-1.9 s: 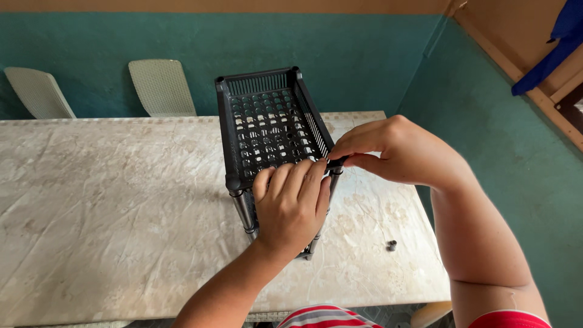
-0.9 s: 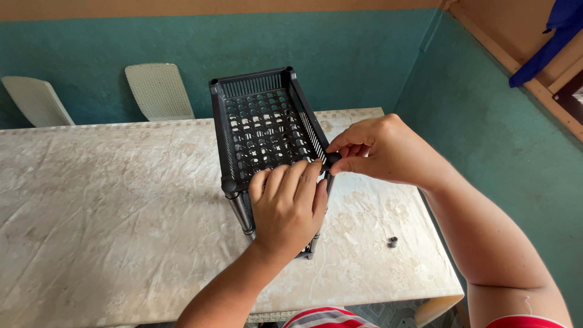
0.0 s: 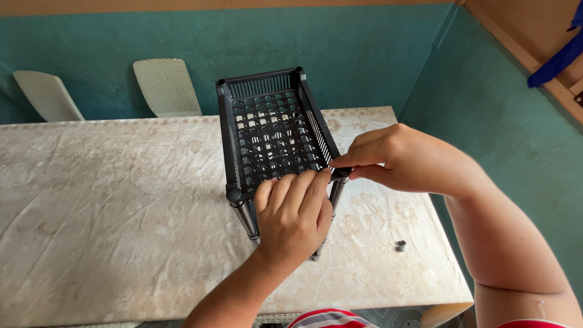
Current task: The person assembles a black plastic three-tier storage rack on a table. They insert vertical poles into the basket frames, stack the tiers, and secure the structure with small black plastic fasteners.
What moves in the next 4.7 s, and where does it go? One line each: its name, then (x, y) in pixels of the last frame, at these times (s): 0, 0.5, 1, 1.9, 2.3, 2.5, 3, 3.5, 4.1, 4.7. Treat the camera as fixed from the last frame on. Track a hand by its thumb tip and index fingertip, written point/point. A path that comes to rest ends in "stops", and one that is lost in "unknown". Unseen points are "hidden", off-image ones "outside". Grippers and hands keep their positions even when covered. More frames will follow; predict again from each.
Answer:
black plastic three-tier rack: (276, 149) (276, 149) (270, 142) (281, 181) (283, 199) (295, 201) (279, 171) stops
small black plastic cap: (341, 170) (340, 175) (286, 179) (187, 188) stops
small black plastic cap: (402, 243) (402, 243) (402, 243) (402, 243) (402, 243) (402, 243) (402, 243) (437, 276) (419, 261) (447, 172)
left hand: (321, 188)/(324, 170) (319, 191)/(324, 173) (322, 195)/(322, 172) (284, 256)/(279, 231) (272, 268)/(227, 251) (280, 284)/(260, 271) (292, 307)/(280, 292) (364, 324)/(370, 305) (358, 297)/(363, 279) (359, 182)/(356, 168)
right hand: (350, 180)/(332, 166) (347, 186)/(339, 174) (323, 206)/(330, 168) (291, 266)/(292, 248) (318, 253)/(326, 237) (349, 231)/(372, 206) (376, 269)/(378, 250) (418, 282)/(417, 273) (394, 265)/(395, 258) (392, 165)/(385, 148)

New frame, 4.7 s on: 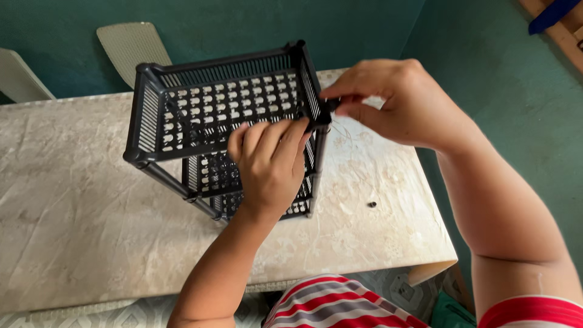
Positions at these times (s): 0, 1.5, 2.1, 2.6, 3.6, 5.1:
small black plastic cap: (332, 104) (323, 118) (325, 121) (138, 170) stops
small black plastic cap: (372, 204) (372, 204) (372, 204) (372, 204) (372, 204) (385, 217)
left hand: (309, 130)/(304, 117) (312, 131)/(308, 120) (312, 132)/(308, 120) (312, 132)/(308, 118) (298, 139)/(298, 124) (331, 238)/(312, 228)
right hand: (337, 109)/(327, 92) (334, 127)/(316, 115) (331, 131)/(313, 119) (338, 132)/(341, 110) (309, 142)/(341, 132) (376, 218)/(380, 215)

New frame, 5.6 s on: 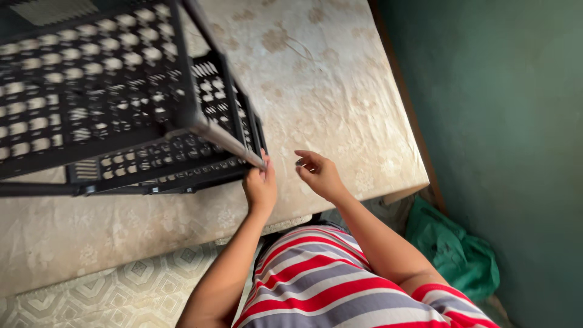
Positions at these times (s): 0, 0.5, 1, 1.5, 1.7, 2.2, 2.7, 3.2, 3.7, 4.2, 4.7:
black plastic three-tier rack: (128, 105) (47, 115) (56, 104) outside stops
small black plastic cap: (301, 163) (241, 99) (229, 103) (217, 108) (180, 93) (25, 33) outside (8, 73) outside outside outside
left hand: (272, 163)/(268, 154) (199, 198)/(196, 193) (182, 177)/(177, 177) (132, 209)/(101, 210) (131, 219)/(111, 224) (27, 126)/outside (19, 119)/outside (32, 124)/outside (32, 123)/outside (34, 130)/outside (44, 134)/(6, 99)
right hand: (298, 168)/(297, 155) (249, 100)/(243, 91) (210, 108)/(200, 110) (224, 104)/(222, 96) (194, 98)/(197, 77) (76, 35)/outside (50, 51)/(6, 29) (71, 73)/(22, 55) (50, 86)/outside (40, 94)/outside (53, 118)/(4, 78)

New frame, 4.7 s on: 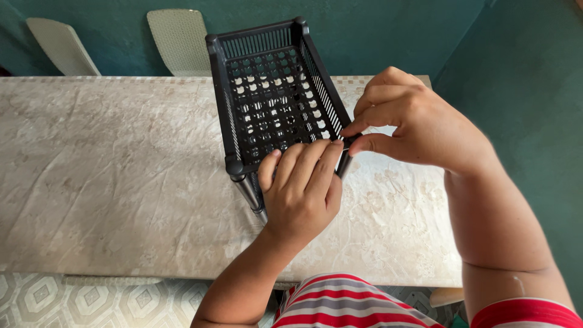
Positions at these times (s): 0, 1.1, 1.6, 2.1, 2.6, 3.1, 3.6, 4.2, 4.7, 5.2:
black plastic three-tier rack: (278, 120) (278, 120) (278, 120) (278, 120) (278, 120) (278, 120) (278, 120) (278, 120) (278, 120) (289, 164)
small black plastic cap: (352, 138) (346, 154) stops
left hand: (325, 164)/(335, 142) (330, 161)/(350, 135) (342, 183)/(349, 170) (343, 182)/(331, 183) (338, 208)/(328, 195) (329, 219)/(325, 213) (328, 220)/(325, 218) (328, 223)/(323, 217) (262, 242)/(244, 234) (323, 264)/(317, 249)
right hand: (348, 157)/(346, 134) (336, 187)/(333, 173) (335, 203)/(333, 176) (328, 211)/(329, 201) (338, 223)/(337, 199) (324, 239)/(319, 232) (319, 240)/(317, 229) (319, 252)/(317, 239) (328, 247)/(331, 231) (368, 200)/(367, 189)

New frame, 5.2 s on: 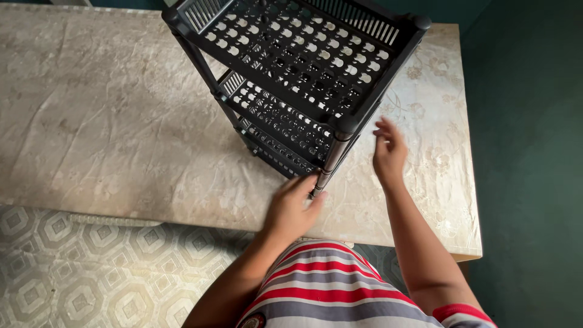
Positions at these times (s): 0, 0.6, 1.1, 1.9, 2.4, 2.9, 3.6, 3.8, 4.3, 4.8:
black plastic three-tier rack: (296, 82) (300, 80) (301, 79) (301, 79) (311, 78) (301, 94) stops
left hand: (322, 192)/(318, 178) (327, 161)/(341, 117) (338, 160)/(347, 121) (338, 164)/(333, 155) (341, 163)/(337, 153) (337, 159)/(336, 144) (338, 168)/(335, 165) stops
right hand: (378, 134)/(379, 122) (326, 167)/(327, 150) (329, 171)/(330, 152) (323, 186)/(322, 174) (321, 184)/(324, 171) (349, 166)/(352, 154) (328, 183)/(332, 173) (327, 181)/(331, 172) (328, 188)/(329, 182) (328, 190)/(328, 187)

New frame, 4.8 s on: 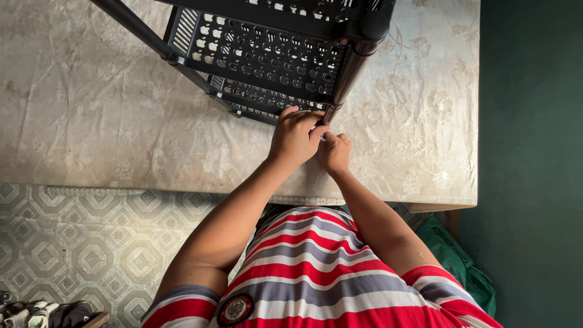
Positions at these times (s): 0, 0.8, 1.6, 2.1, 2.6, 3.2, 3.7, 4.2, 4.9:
black plastic three-tier rack: (260, 47) (348, 26) (177, 121) (208, 87) (228, 97) stops
left hand: (325, 124)/(324, 118) (268, 131)/(263, 125) (211, 226)/(206, 149) (216, 250)/(243, 175) (229, 200)/(206, 169) (289, 167)/(286, 152) (271, 177)/(257, 163) (296, 162)/(291, 155) (297, 169)/(297, 161)
right hand: (321, 142)/(321, 138) (358, 126)/(370, 111) (265, 191)/(256, 145) (274, 187)/(263, 164) (311, 157)/(324, 139) (291, 170)/(289, 154) (310, 166)/(323, 146) (294, 167)/(294, 158) (305, 177)/(307, 168)

